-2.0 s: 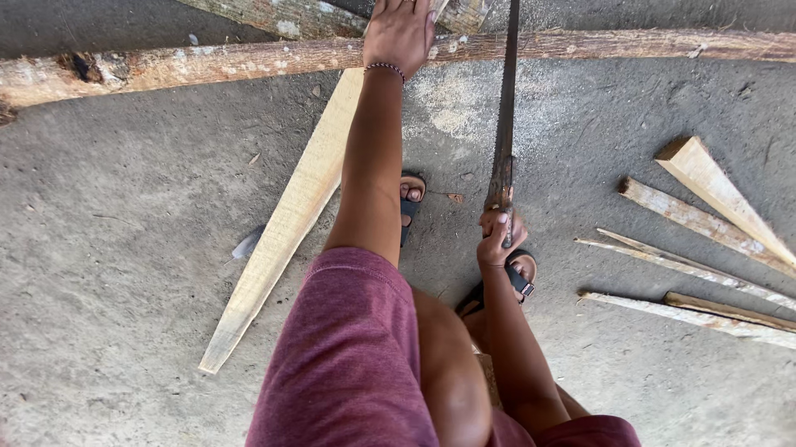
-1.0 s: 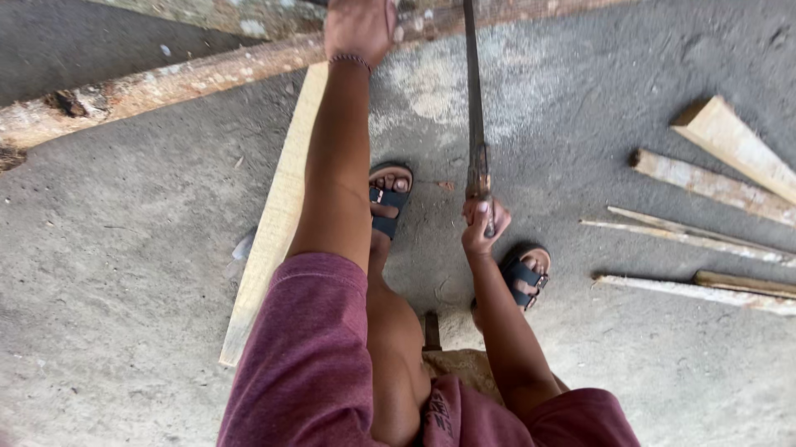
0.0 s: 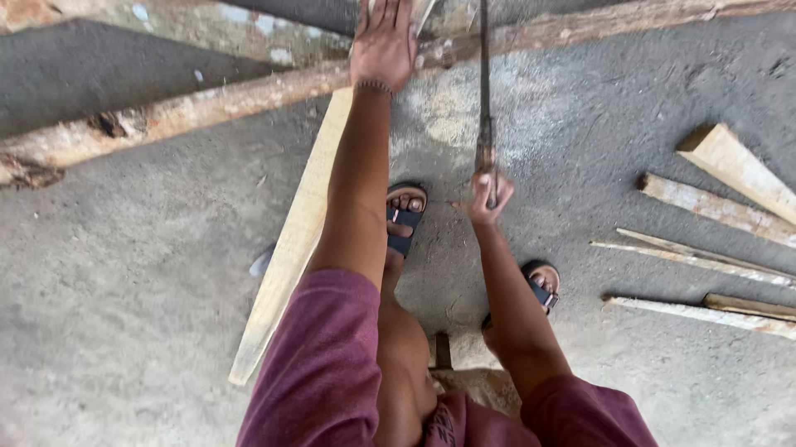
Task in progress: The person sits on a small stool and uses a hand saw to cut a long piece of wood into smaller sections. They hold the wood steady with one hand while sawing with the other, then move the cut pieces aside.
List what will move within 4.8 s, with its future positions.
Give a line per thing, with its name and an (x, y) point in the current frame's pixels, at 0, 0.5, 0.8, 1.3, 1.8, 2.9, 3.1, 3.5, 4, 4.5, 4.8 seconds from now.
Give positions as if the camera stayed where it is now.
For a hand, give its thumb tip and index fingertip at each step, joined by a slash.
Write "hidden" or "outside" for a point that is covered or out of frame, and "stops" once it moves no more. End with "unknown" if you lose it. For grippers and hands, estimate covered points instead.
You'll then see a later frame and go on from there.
hand saw: (485, 87) (489, 69) (487, 134) (483, 132) (484, 114) (479, 71) (477, 141) (480, 104) (477, 117) (476, 131) (476, 66)
knotty bark-covered wood length: (224, 103) (227, 95) (223, 87) (227, 85) (232, 79) (226, 93) (223, 85) (222, 84) (219, 82) (225, 94) (221, 89)
thin bark-backed wood strip: (647, 16) (653, 20) (646, 38) (644, 30) (646, 19) (604, 30) (623, 25) (615, 21) (599, 19) (620, 18) (575, 26)
right hand: (492, 175)/(483, 178) (492, 168)/(488, 168) (488, 238)/(478, 242) (488, 235)/(479, 240) (487, 221)/(478, 225) (482, 164)/(473, 168) (483, 236)/(472, 238) (480, 205)/(469, 209) (478, 210)/(468, 218) (478, 229)/(471, 238) (479, 156)/(468, 161)

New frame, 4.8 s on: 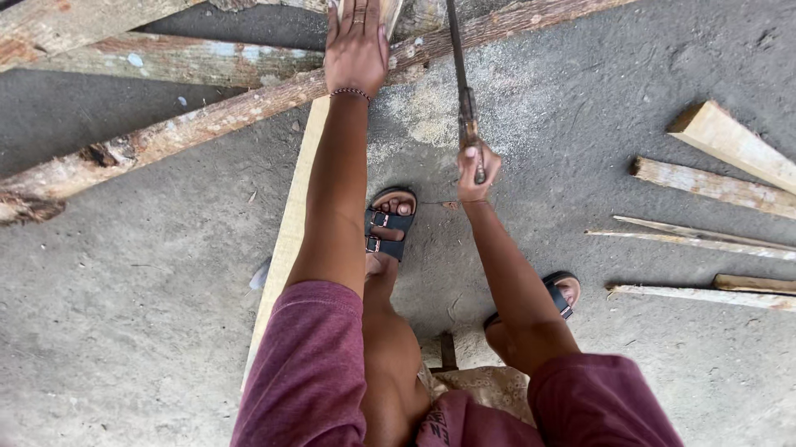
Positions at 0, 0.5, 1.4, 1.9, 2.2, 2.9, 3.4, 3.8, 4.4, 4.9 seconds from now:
hand saw: (459, 65) (466, 60) (464, 72) (458, 80) (463, 144) (454, 61) (459, 60) (458, 72) (460, 54) (465, 61)
thin bark-backed wood strip: (553, 11) (565, 10) (530, 12) (493, 21) (547, 9) (541, 11) (528, 14) (559, 13) (577, 0) (556, 3)
left hand: (381, 25)/outside (386, 24)/outside (380, 23)/(373, 1) (372, 19)/(364, 8) (377, 17)/outside (375, 26)/outside (379, 27)/outside (382, 30)/outside (379, 29)/outside (381, 21)/outside
right hand: (472, 154)/(463, 160) (481, 156)/(469, 161) (481, 169)/(473, 179) (471, 170)/(466, 175) (479, 225)/(472, 233) (470, 150)/(463, 163) (470, 146)/(465, 163) (470, 170)/(463, 178) (475, 152)/(475, 158) (477, 153)/(470, 160)

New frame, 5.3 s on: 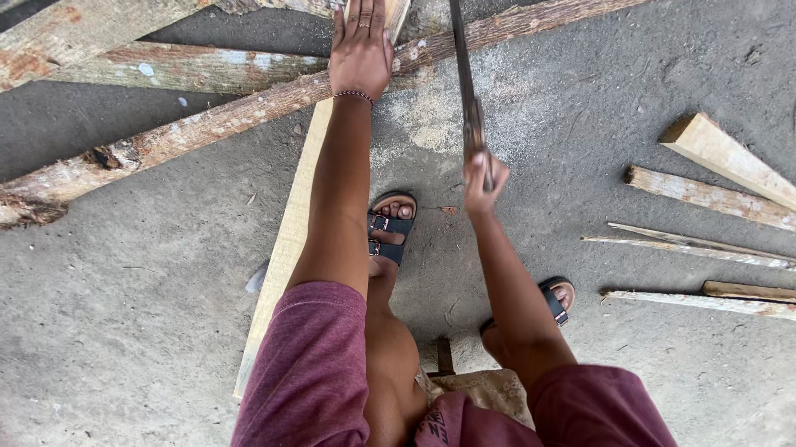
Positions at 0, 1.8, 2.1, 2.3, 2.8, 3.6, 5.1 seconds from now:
hand saw: (463, 68) (472, 149) (469, 110) (475, 144) (468, 114) (458, 126) (540, 128)
knotty bark-covered wood length: (218, 122) (229, 132) (227, 133) (229, 129) (226, 128) (254, 185) (299, 177)
thin bark-backed wood strip: (553, 14) (470, 28) (476, 23) (468, 25) hidden hidden outside
left hand: (387, 33)/outside (377, 30)/(368, 19) (376, 25)/(367, 12) (376, 24)/(369, 21) (372, 30)/(364, 23) (358, 18)/outside (263, 197)/(276, 190)
right hand: (477, 160)/(469, 169) (494, 223)/(493, 228) (493, 206)/(492, 207) (491, 230)/(486, 237) (487, 202)/(483, 213) (485, 203)/(484, 212) (480, 251)/(472, 227)

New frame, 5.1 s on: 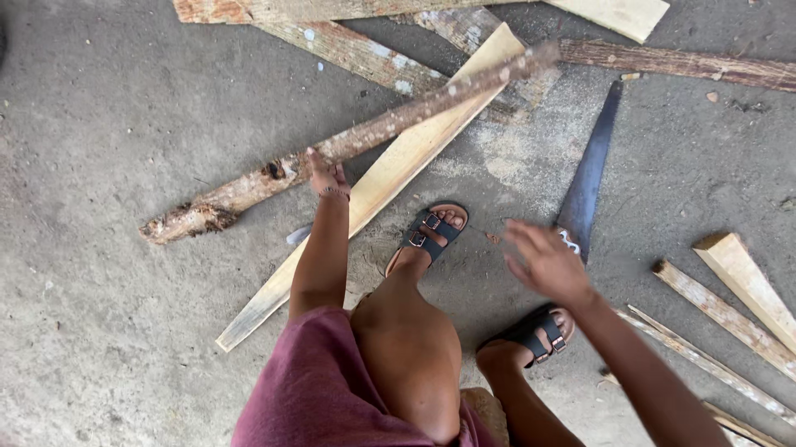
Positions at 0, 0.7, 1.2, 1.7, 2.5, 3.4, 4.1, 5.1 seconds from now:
knotty bark-covered wood length: (348, 143) (366, 169) (362, 80) (402, 20) outside stops
thin bark-backed wood strip: (684, 65) (684, 65) (684, 65) (684, 65) (739, 46) (748, 61) outside outside
long pale tapered plank: (383, 180) (383, 180) (383, 180) (383, 180) (383, 180) (383, 180) (390, 164) (428, 316)
left hand: (310, 145)/(322, 147) (317, 174)/(326, 175) (342, 73)/(343, 80) outside (348, 65)/(355, 63) (348, 80)/(353, 78) (367, 176)/(373, 176) (670, 243)/(654, 208)
right hand: (507, 254)/(507, 229) (465, 143)/(485, 128) (537, 119)/(552, 129) outside (594, 32)/(587, 25) (597, 37)/(600, 40) (719, 316)/(721, 293) (739, 391)/(718, 395)

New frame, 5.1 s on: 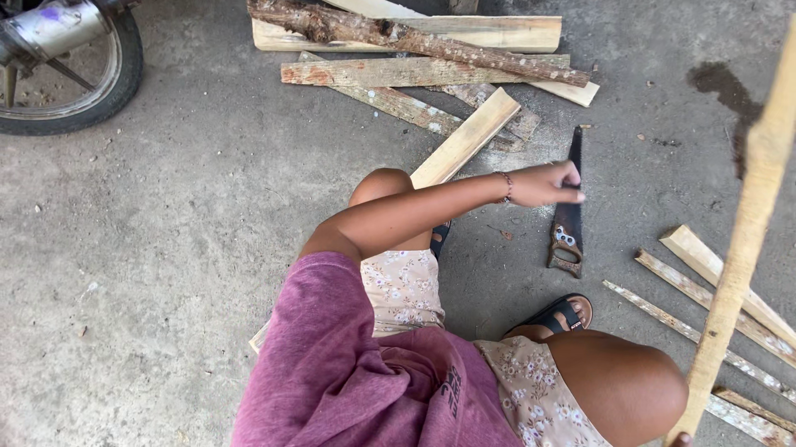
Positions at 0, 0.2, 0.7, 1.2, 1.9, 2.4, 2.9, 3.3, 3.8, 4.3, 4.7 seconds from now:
hand saw: (568, 211) (568, 211) (568, 211) (568, 211) (568, 211) (568, 211) (595, 240) (605, 236) (707, 337) (721, 421) outside
thin bark-backed wood strip: (744, 242) (658, 194) (478, 152) (439, 47) outside stops
long pale tapered plank: (423, 180) (423, 180) (423, 180) (423, 180) (418, 202) (413, 210) (397, 205) (444, 194) (587, 191) (587, 193) (564, 187)
left hand: (581, 200)/(572, 188) (555, 225)/(548, 200) (528, 204)/(531, 153) (508, 191)/(507, 138) (401, 234)/(379, 198) (397, 236)/(378, 202) (387, 246)/(369, 209) (415, 245)/(407, 206) (576, 215)/(568, 177) (570, 213)/(582, 174) (530, 201)/(548, 167)
right hand: (712, 363)/(702, 379) (719, 379)/(718, 391) (608, 263)/(618, 269) (525, 94)/(549, 70) (604, 378)/(617, 372) (584, 357)/(585, 352) (562, 309)/(560, 298) (558, 308)/(566, 292) (613, 351)/(617, 359) (624, 414)/(620, 423) outside

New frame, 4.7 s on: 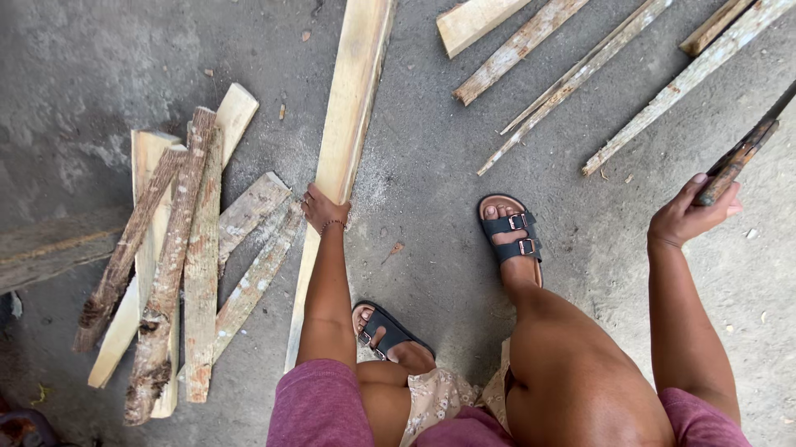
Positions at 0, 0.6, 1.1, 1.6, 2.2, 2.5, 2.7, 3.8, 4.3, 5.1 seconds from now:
hand saw: (771, 114) (740, 172) (744, 158) (605, 100) (611, 88) (611, 88) (611, 88) (611, 88) (611, 88) (581, 118)
long pale tapered plank: (338, 155) (372, 145) (363, 190) (363, 190) (363, 190) (363, 190) (363, 190) (354, 284) (320, 285) (273, 286)
pale wedge-shaped wood strip: (491, 12) (491, 12) outside (449, 91) (453, 182) (371, 199) (358, 212) (344, 306) (343, 291) (343, 268)
left hand: (348, 202)/(308, 183) (421, 116)/(411, 93) (483, 76)/(477, 32) (313, 217)/(294, 182) (325, 367)/(303, 343) (349, 380)/(324, 366) (352, 380)/(326, 370) (341, 294)/(325, 294) unknown
right hand: (699, 178)/(719, 174) (623, 238)/(646, 239) (646, 237)/(657, 240) (558, 199)/(571, 183) (503, 106)/(499, 107) (388, 111)/(389, 105) (383, 132)/(385, 119) (477, 209)/(470, 198) unknown

